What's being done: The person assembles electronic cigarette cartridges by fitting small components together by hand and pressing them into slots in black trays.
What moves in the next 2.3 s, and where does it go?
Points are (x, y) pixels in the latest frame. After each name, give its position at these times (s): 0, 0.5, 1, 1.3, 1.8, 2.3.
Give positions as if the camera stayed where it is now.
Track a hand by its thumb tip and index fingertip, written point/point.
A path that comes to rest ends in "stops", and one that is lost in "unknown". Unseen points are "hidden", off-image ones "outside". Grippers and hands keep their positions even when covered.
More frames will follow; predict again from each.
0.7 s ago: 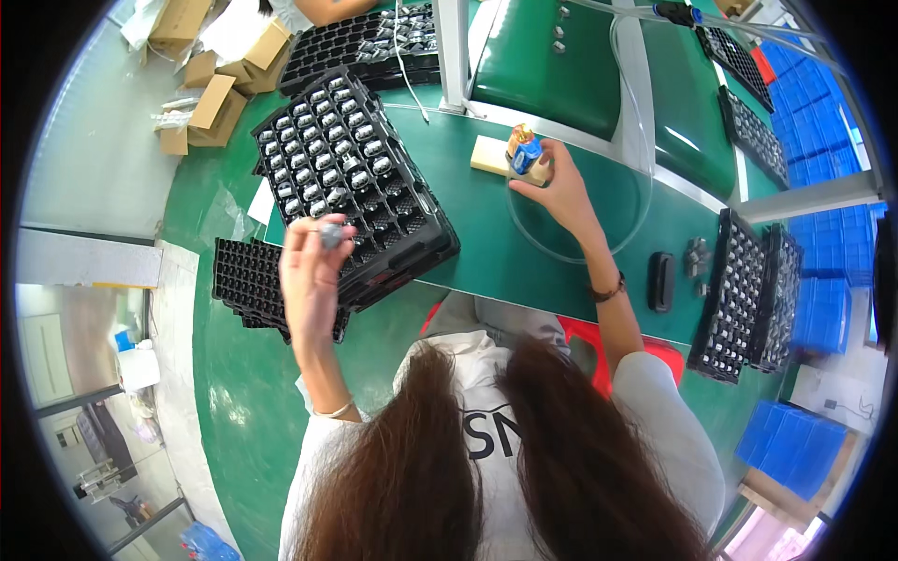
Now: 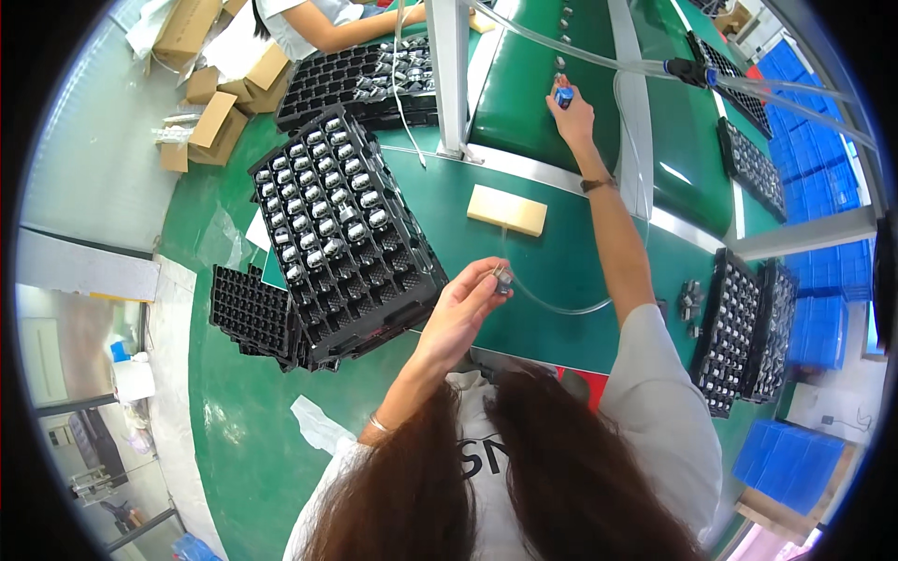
blue and yellow hand tool with air hose: (564, 95) (549, 235) (528, 247) (523, 196) (521, 201) (563, 101)
small silver cartridge: (502, 279) (514, 246) (498, 259) (517, 202) (540, 130) (554, 82)
small silver cartridge: (376, 216) (376, 216) (376, 216) (377, 216) (408, 228) (500, 273)
left hand: (492, 275)/(506, 261) (508, 257)/(498, 225) (481, 279)/(463, 242) (376, 225)/(367, 214) (395, 220)/(399, 223) (490, 270)/(502, 262)
right hand: (548, 97)/(565, 92) (545, 218)/(534, 206) (516, 244)/(513, 231) (502, 202)/(522, 186) (510, 230)/(539, 197) (544, 97)/(561, 93)

